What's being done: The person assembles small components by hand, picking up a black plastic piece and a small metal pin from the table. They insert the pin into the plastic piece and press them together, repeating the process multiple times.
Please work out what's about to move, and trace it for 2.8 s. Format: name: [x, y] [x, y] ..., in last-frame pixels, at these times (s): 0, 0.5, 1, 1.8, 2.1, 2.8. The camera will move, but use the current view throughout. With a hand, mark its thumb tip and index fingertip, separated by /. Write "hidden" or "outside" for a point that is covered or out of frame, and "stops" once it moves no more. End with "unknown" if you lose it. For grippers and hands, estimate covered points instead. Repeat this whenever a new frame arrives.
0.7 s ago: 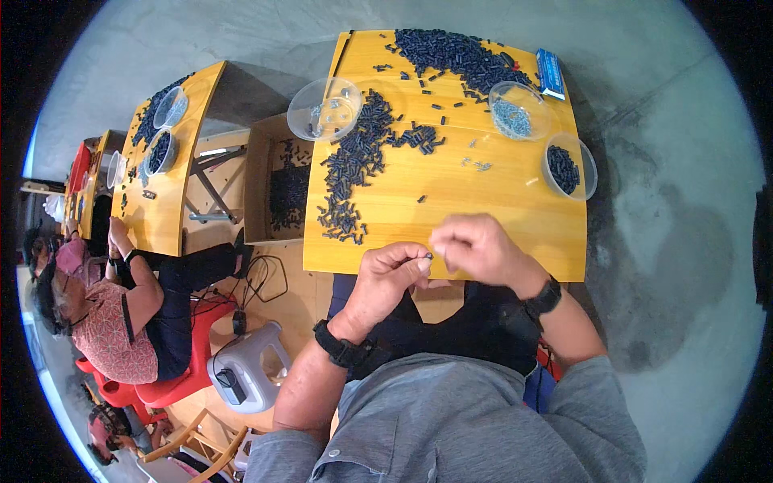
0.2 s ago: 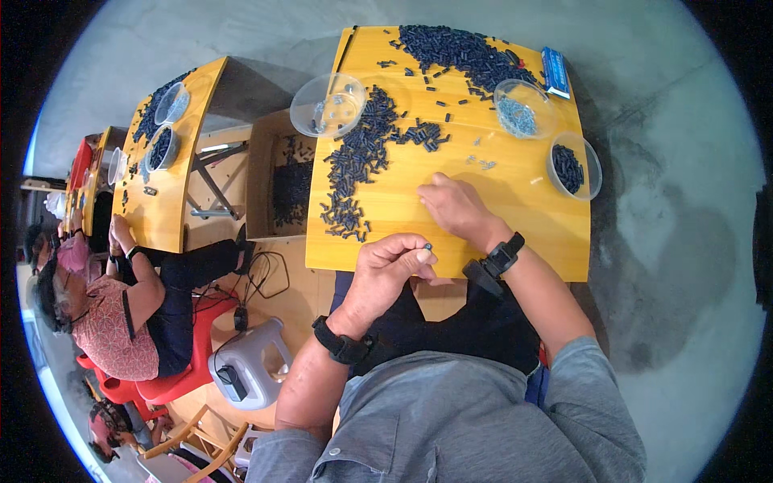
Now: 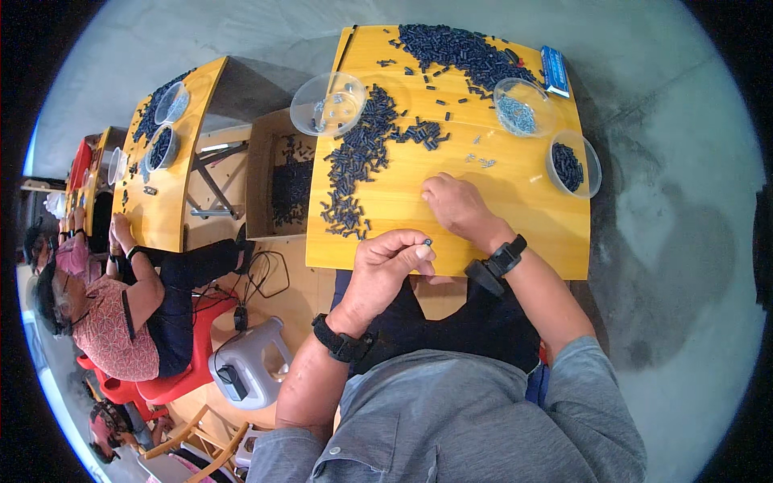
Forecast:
small black plastic piece: [437, 210] [446, 222] [441, 237] stops
right hand: [429, 195]/[432, 196] [457, 215]/[452, 224] [454, 229]/[445, 239] [450, 236]/[438, 239] stops

